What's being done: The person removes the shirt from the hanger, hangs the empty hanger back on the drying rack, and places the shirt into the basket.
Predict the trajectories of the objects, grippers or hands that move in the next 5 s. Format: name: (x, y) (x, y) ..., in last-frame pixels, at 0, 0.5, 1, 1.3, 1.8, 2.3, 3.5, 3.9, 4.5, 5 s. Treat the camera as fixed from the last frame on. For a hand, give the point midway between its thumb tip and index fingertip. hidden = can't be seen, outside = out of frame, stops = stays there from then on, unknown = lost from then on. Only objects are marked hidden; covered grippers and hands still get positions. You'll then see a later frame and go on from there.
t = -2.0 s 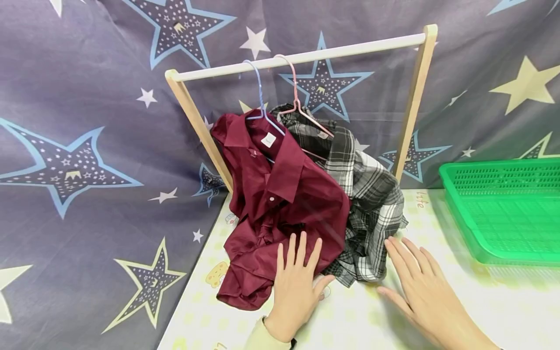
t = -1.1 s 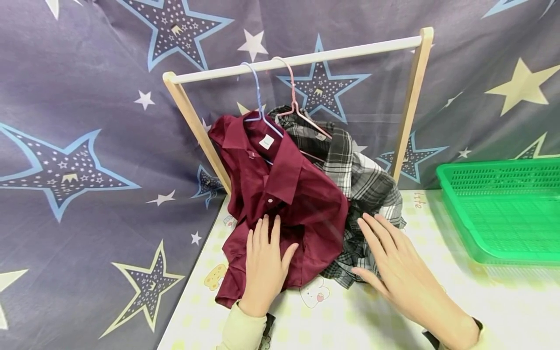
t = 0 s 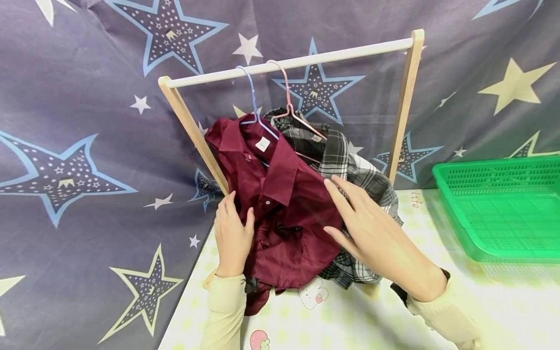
maroon collared shirt: (275, 210) (275, 210) (275, 210) (275, 210) (275, 210) (273, 210) (274, 210) (278, 205) (283, 215) (293, 226)
blue wire hanger: (262, 143) (262, 143) (262, 143) (262, 143) (262, 143) (260, 145) (261, 143) (266, 136) (274, 147) (286, 168)
left hand: (237, 199) (222, 187) (210, 179) (208, 176) (213, 177) stops
right hand: (317, 204) (310, 193) (306, 190) (304, 186) (299, 182) (294, 180) (305, 177) (312, 173) (325, 187) (343, 200)

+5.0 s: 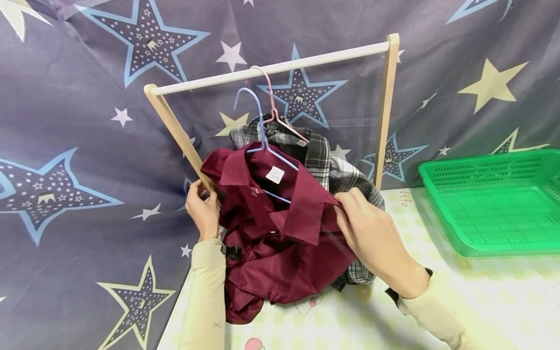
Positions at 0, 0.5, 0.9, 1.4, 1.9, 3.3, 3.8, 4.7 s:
maroon collared shirt: (278, 231) (285, 241) (288, 248) (292, 252) (294, 255) (295, 258) stops
blue wire hanger: (270, 174) (281, 191) (287, 206) (295, 221) (299, 231) (304, 246) (301, 250) (296, 248)
left hand: (203, 184) (202, 184) (202, 184) (202, 186) (206, 193) (266, 240) (274, 238) (288, 229)
right hand: (329, 203) (346, 220) (354, 234) (363, 247) (368, 253) (374, 256) (371, 256) (365, 256)

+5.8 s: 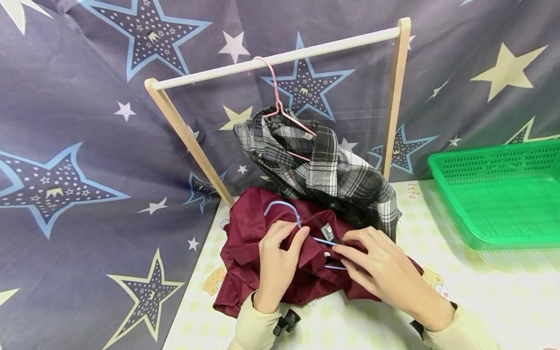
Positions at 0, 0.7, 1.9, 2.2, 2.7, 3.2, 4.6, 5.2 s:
blue wire hanger: (304, 247) (296, 245) (285, 236) (283, 235) (282, 235) (282, 235) (288, 236) (299, 233)
left hand: (299, 226) (286, 217) (258, 210) (255, 208) (255, 207) (257, 209) (269, 219) (266, 222)
right hand: (330, 253) (356, 250) (367, 250) (369, 255) (358, 257) (350, 246) (352, 239) (370, 234)

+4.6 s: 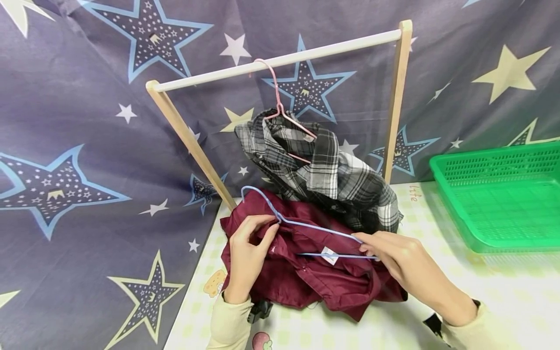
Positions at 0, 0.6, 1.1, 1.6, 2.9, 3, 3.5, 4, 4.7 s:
blue wire hanger: (289, 238) (300, 235) (308, 234) (318, 233) (337, 221) (337, 221) (334, 218) (328, 216) (328, 217)
left hand: (269, 221) (267, 224) (263, 226) (262, 224) (256, 226) (256, 227) (257, 230) (247, 221) (207, 187)
right hand: (353, 242) (371, 237) (385, 237) (403, 239) (430, 235) (430, 235) (423, 233) (412, 232) (412, 235)

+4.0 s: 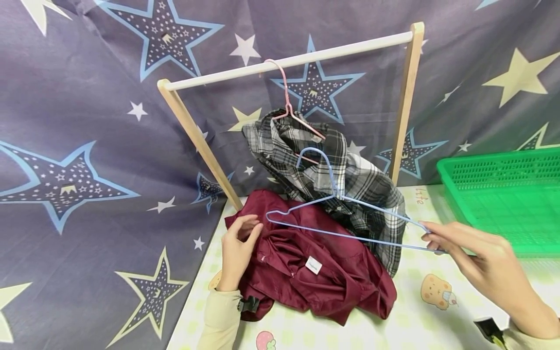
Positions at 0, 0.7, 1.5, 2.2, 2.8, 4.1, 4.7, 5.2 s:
blue wire hanger: (335, 217) (335, 217) (328, 214) (315, 199) (294, 173) (265, 144) (266, 150) (267, 153)
left hand: (252, 220) (214, 185) (216, 173) stops
right hand: (421, 234) (421, 237) (414, 235) (394, 221) (364, 194) (310, 156) (299, 176) (296, 207)

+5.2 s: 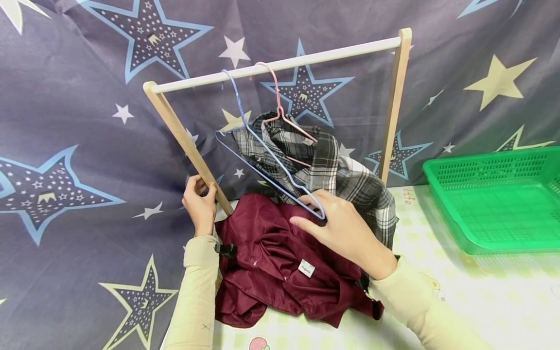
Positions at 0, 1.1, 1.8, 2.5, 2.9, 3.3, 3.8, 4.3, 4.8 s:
maroon collared shirt: (296, 264) (296, 264) (288, 271) (284, 276) (284, 276) (288, 275) (306, 281) (330, 279) (357, 276)
right hand: (288, 210) (265, 250) (262, 274) (259, 274) (259, 263) (262, 268) (277, 267) (309, 266) (343, 261)

